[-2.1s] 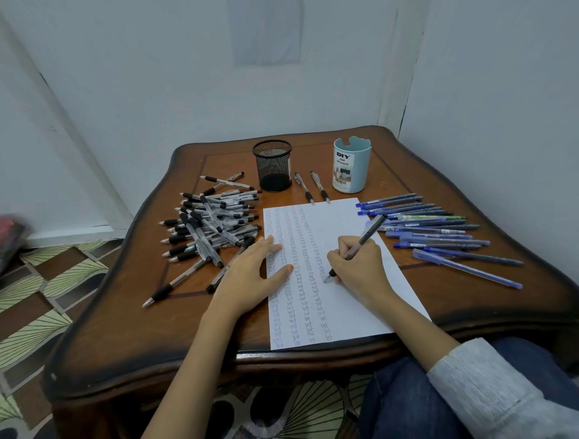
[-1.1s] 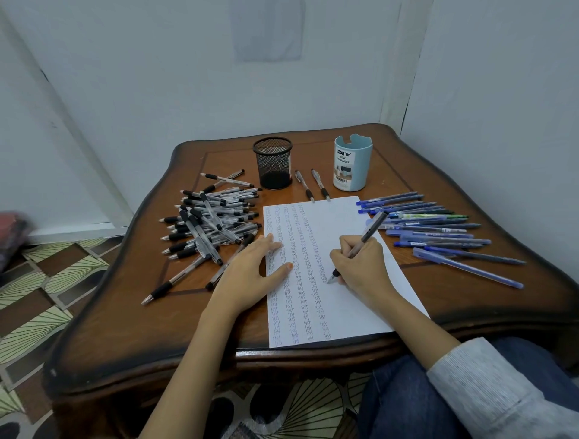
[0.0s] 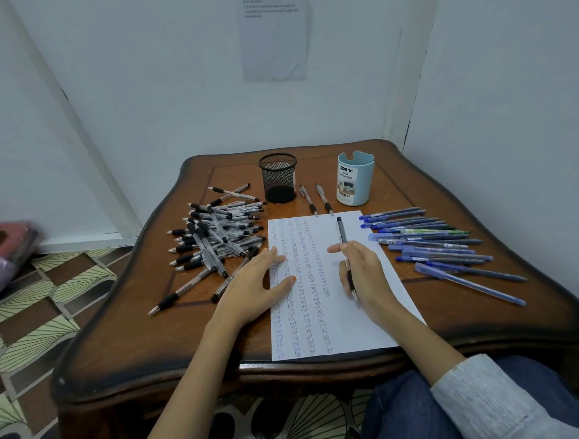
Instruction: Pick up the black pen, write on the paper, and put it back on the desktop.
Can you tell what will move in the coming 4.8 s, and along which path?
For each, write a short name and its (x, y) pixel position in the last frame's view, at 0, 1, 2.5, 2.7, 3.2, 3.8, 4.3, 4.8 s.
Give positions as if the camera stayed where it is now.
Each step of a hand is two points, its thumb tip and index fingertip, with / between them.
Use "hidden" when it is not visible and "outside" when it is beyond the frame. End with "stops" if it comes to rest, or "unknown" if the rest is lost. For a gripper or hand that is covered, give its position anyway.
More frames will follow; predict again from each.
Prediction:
black-grip clear pen: (346, 258) (310, 197) hidden hidden (311, 198) stops
black-grip clear pen: hidden hidden (314, 194) (320, 198) (338, 239) (356, 259) stops
right hand: (346, 241)/(328, 249) (313, 197)/(317, 194) (304, 151)/(293, 152) (310, 144)/(290, 156) (311, 230)/(314, 249) (319, 261)/(338, 279) (330, 272)/(345, 279) (330, 273)/(343, 281)

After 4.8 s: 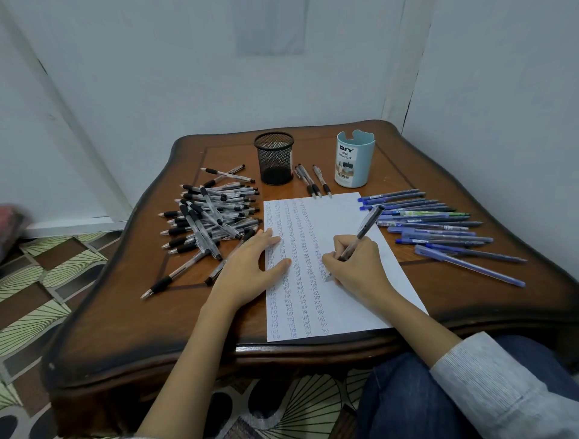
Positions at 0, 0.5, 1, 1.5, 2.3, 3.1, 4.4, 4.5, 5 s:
black-grip clear pen: (354, 243) (354, 244) (356, 242) (356, 237) (320, 188) (312, 175) hidden hidden (313, 180)
black-grip clear pen: hidden hidden hidden hidden hidden hidden (279, 162) (287, 162) (342, 188)
right hand: (329, 255)/(342, 264) (330, 256)/(344, 264) (329, 255)/(343, 263) (352, 215)/(339, 226) (329, 200)/(331, 196) (313, 181)/(316, 183) (290, 150)/(293, 153) (305, 143)/(308, 146) (353, 161)/(345, 162)

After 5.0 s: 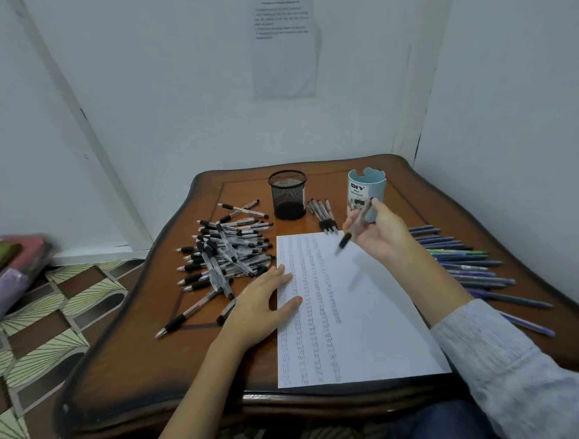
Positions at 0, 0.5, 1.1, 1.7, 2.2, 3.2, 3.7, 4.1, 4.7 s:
black-grip clear pen: (355, 226) (377, 280) (370, 295) (370, 287) (371, 291) (374, 291) (371, 291) (380, 289) (367, 287)
right hand: (365, 201)/(357, 201) (372, 228)/(356, 229) (370, 252)/(343, 281) (342, 265)/(337, 295) (347, 296)/(360, 308) (347, 297)/(361, 309) (348, 297)/(363, 309) (347, 290)/(361, 304) (360, 263)/(338, 279)

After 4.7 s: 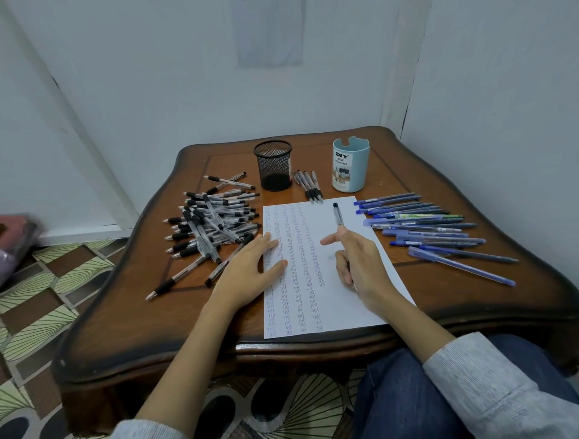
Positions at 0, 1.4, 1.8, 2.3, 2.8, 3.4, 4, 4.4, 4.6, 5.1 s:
black-grip clear pen: (345, 243) (316, 178) (322, 186) stops
black-grip clear pen: hidden hidden (248, 196) (248, 184) (319, 182) (344, 212) (342, 221) (360, 237) (359, 243) (355, 250)
right hand: (341, 224)/(320, 240) (312, 177)/(315, 175) (259, 192)/(262, 184) (266, 174)/(264, 173) (303, 142)/(295, 144) (335, 156)/(308, 173) (340, 208)/(313, 225) (332, 228)/(336, 243) (318, 237)/(337, 254) (331, 257)/(345, 267)

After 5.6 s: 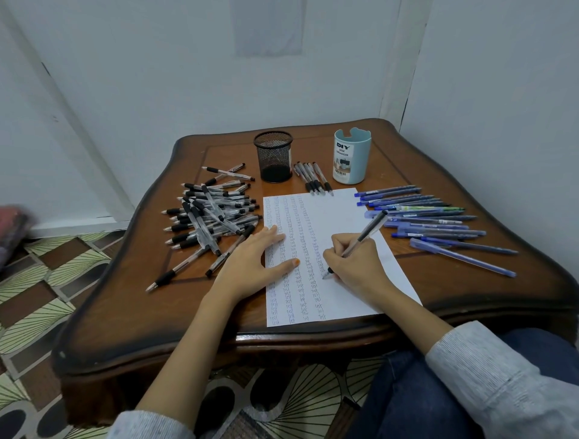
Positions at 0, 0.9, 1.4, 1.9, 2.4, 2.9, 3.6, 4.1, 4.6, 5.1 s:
black-grip clear pen: (356, 243) (358, 243) (363, 238) (352, 240) (352, 243) (347, 244) (326, 168) (323, 179) stops
black-grip clear pen: hidden hidden hidden hidden hidden hidden hidden hidden (238, 205) (316, 185)
left hand: (297, 259)/(285, 229) (297, 259)/(286, 230) (290, 258)/(285, 247) (283, 280)/(281, 254) (280, 283)/(277, 256) (280, 282)/(276, 253) (278, 277)/(277, 251) stops
right hand: (329, 252)/(345, 259) (333, 252)/(350, 259) (330, 241)/(347, 252) (352, 215)/(339, 227) (348, 213)/(337, 226) (335, 215)/(333, 231) (326, 177)/(330, 176) (275, 191)/(271, 189) (258, 199)/(255, 199) (318, 144)/(309, 147)

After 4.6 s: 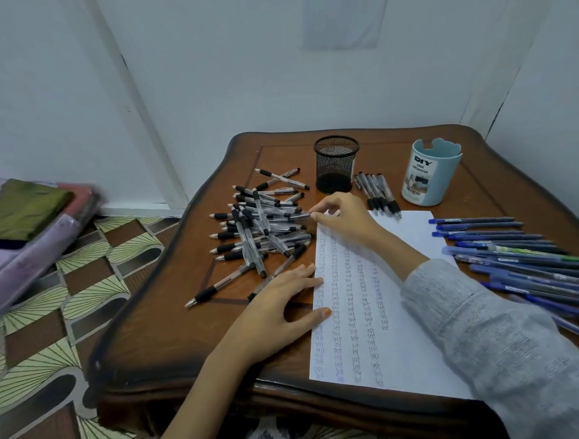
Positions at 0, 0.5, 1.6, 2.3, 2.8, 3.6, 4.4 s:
black-grip clear pen: (289, 217) (387, 207) (431, 274) (432, 293) (429, 294) (431, 293) (448, 287)
right hand: (312, 213)/(308, 213) (396, 158)/(385, 161) (406, 243)/(407, 276) (373, 287)/(397, 309) (394, 298)/(422, 321) (396, 299)/(425, 321) (400, 283)/(421, 310)

